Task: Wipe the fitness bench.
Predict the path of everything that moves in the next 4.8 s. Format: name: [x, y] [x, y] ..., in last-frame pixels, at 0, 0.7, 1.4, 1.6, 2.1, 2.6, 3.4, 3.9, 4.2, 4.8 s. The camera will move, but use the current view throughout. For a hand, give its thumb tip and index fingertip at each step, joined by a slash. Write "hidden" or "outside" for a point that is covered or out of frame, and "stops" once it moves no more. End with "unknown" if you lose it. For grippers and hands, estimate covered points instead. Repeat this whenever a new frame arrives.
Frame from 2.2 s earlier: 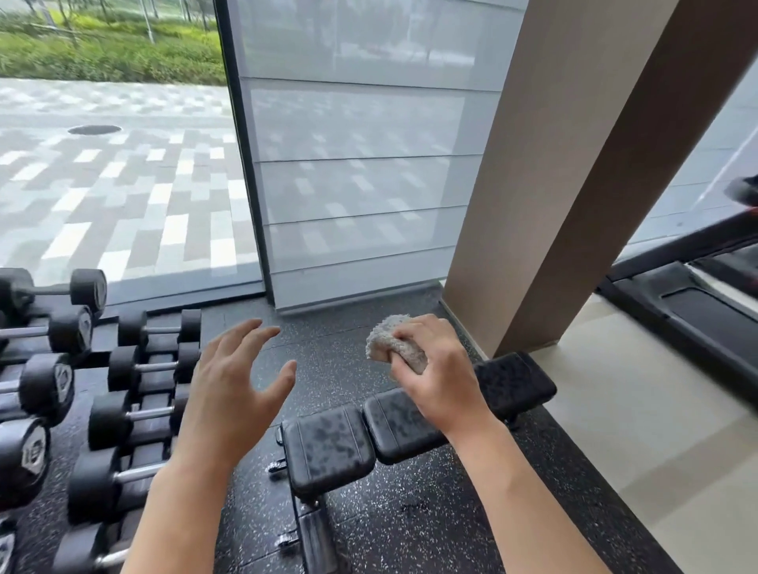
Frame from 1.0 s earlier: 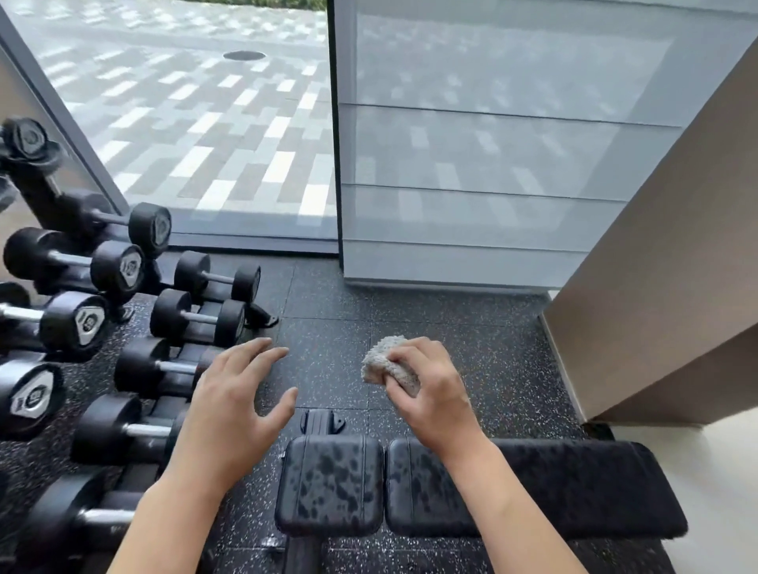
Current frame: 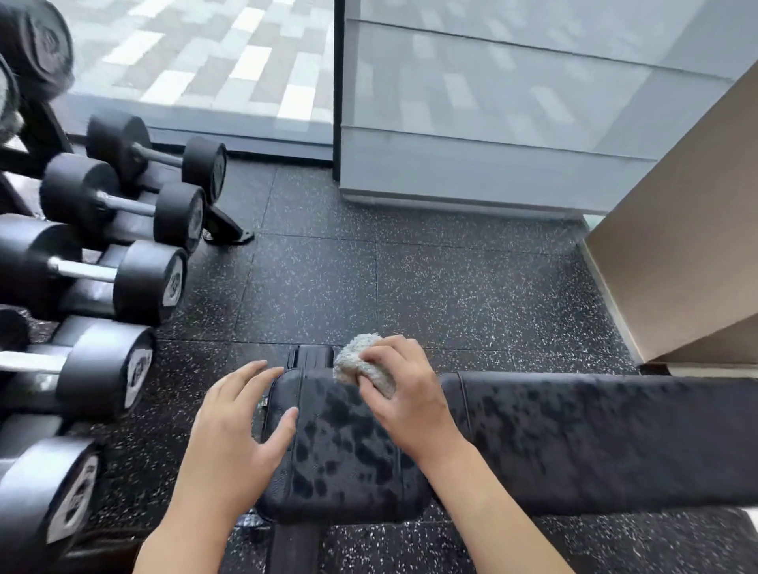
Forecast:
small light gray cloth: [359, 362] [284, 391] [270, 477] [284, 381] [285, 517] [305, 384] [312, 394] [313, 404] [288, 411] [267, 392]
left hand: [294, 415]/[284, 377] [283, 476]/[272, 438] [242, 483]/[248, 460] [251, 484]/[254, 461] [263, 477]/[269, 454] [270, 468]/[273, 449] [278, 465]/[283, 449] [278, 468]/[282, 451] [267, 463]/[271, 454] [255, 464]/[256, 464]
right hand: [364, 376]/[364, 359] [289, 397]/[289, 384] [278, 490]/[271, 480] [287, 389]/[286, 381] [293, 531]/[283, 521] [308, 395]/[303, 383] [314, 407]/[312, 397] [317, 415]/[312, 404] [293, 423]/[286, 413] [272, 394]/[267, 390]

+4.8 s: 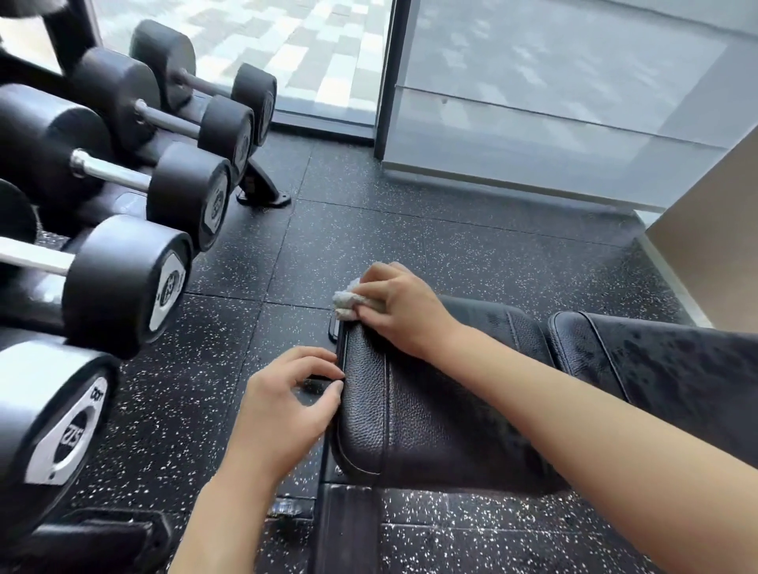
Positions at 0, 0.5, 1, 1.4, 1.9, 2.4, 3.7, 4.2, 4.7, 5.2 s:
small light gray cloth: [351, 302] [327, 389] [338, 422] [447, 379] [489, 386] [509, 308] [494, 443] [473, 315] [519, 408] [444, 327]
left hand: [337, 390]/[344, 385] [295, 386]/[304, 379] [309, 381]/[318, 374] [408, 401]/[415, 389] [433, 400]/[438, 386] [434, 397]/[441, 385] [432, 398]/[438, 387] [429, 397]/[435, 386] [423, 394]/[431, 394] [418, 390]/[429, 391]
right hand: [358, 305]/[349, 301] [343, 398]/[343, 395] [353, 445]/[341, 437] [461, 399]/[448, 381] [498, 410]/[482, 388] [515, 318]/[506, 307] [507, 466]/[488, 449] [474, 323]/[466, 311] [530, 431]/[517, 412] [449, 332]/[440, 320]

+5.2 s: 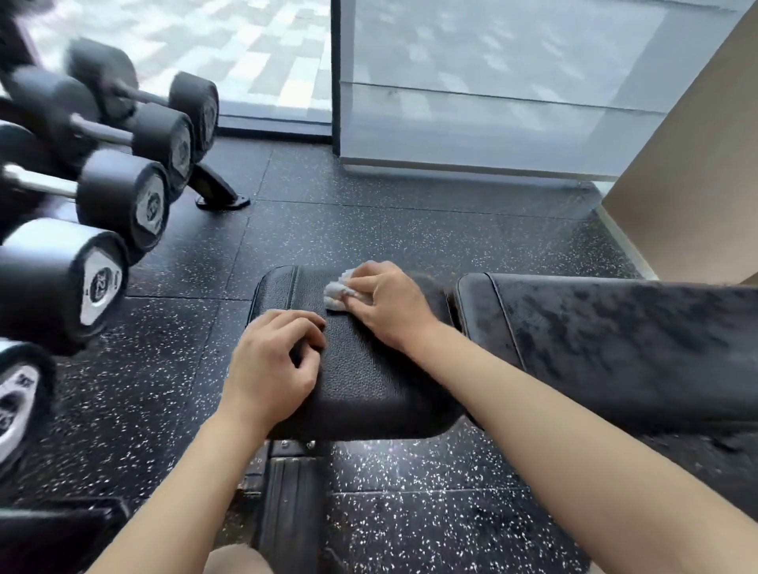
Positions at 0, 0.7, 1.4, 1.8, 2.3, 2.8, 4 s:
small light gray cloth: [341, 292] [488, 385] [456, 286] [520, 396] [486, 274] [547, 364] [541, 302]
left hand: [306, 347]/[318, 348] [446, 414]/[441, 387] [459, 389]/[448, 366] [483, 345]/[481, 322] [496, 350]/[489, 323] [499, 351]/[492, 323] [517, 344]/[506, 328]
right hand: [344, 296]/[340, 288] [500, 406]/[488, 398] [463, 288]/[455, 286] [536, 419]/[517, 404] [491, 276]/[483, 271] [558, 378]/[547, 363] [548, 314]/[547, 306]

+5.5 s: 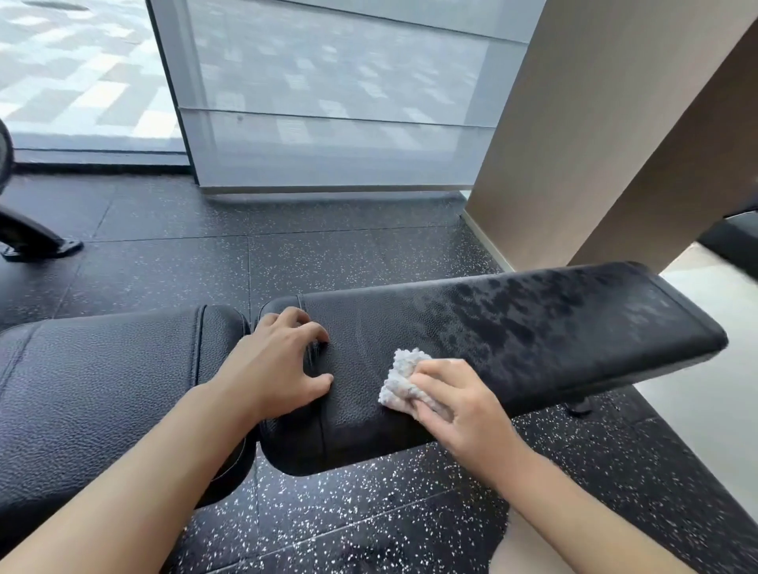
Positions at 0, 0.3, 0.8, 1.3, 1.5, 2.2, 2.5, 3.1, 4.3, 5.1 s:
small light gray cloth: [405, 380] [399, 294] [404, 366] [336, 340] [384, 332] [421, 289] [353, 363] [410, 367] [466, 287] [467, 312]
left hand: [334, 377]/[330, 341] [330, 378]/[329, 342] [325, 370]/[329, 345] [310, 359]/[316, 342] [319, 366]/[321, 343] [323, 371]/[323, 344] [322, 370]/[323, 341] [338, 352]/[341, 330] [409, 348]/[419, 341] [431, 340]/[441, 331]
right hand: [413, 401]/[408, 385] [406, 304]/[403, 297] [415, 383]/[410, 368] [350, 358]/[341, 343] [398, 348]/[391, 335] [429, 299]/[425, 289] [367, 386]/[359, 368] [419, 386]/[413, 373] [474, 296]/[471, 291] [472, 324]/[468, 316]

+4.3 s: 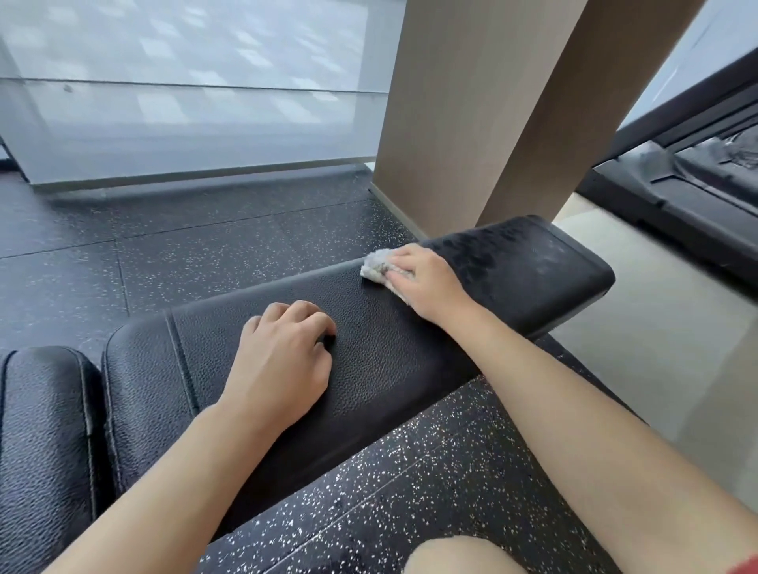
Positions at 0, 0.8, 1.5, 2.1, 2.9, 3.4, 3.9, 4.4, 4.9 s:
small light gray cloth: [378, 266] [382, 294] [376, 314] [356, 269] [408, 258] [464, 322] [403, 264] [478, 273] [483, 301]
left hand: [319, 350]/[332, 339] [345, 335]/[356, 322] [335, 326]/[339, 314] [340, 314]/[343, 313] [420, 341]/[409, 324] [416, 339]/[398, 326] stops
right hand: [388, 274]/[385, 269] [389, 307]/[384, 299] [380, 326]/[376, 315] [366, 274]/[361, 264] [422, 262]/[407, 259] [483, 335]/[468, 326] [419, 268]/[403, 265] [492, 281]/[482, 271] [502, 311]/[489, 299]

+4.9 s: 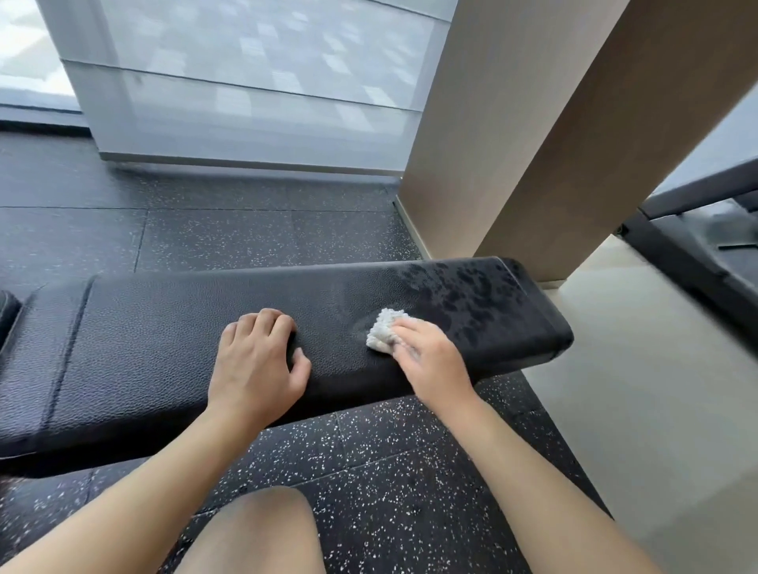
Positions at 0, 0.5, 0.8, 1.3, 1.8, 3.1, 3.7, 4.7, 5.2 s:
small light gray cloth: [386, 331] [348, 327] [380, 325] [363, 324] [385, 264] [404, 277] [331, 311] [118, 405] [412, 338]
left hand: [298, 353]/[284, 339] [296, 353]/[284, 340] [295, 353]/[284, 340] [296, 352]/[286, 337] [298, 353]/[291, 336] [336, 344]/[335, 339] [331, 339]/[328, 317] [73, 400]/[97, 379] [218, 377]/[230, 366]
right hand: [400, 346]/[394, 331] [356, 342]/[351, 326] [388, 339]/[385, 326] [370, 339]/[366, 324] [393, 267]/[388, 264] [412, 283]/[403, 273] [345, 324]/[332, 311] [120, 431]/[116, 404] [417, 351]/[419, 337]

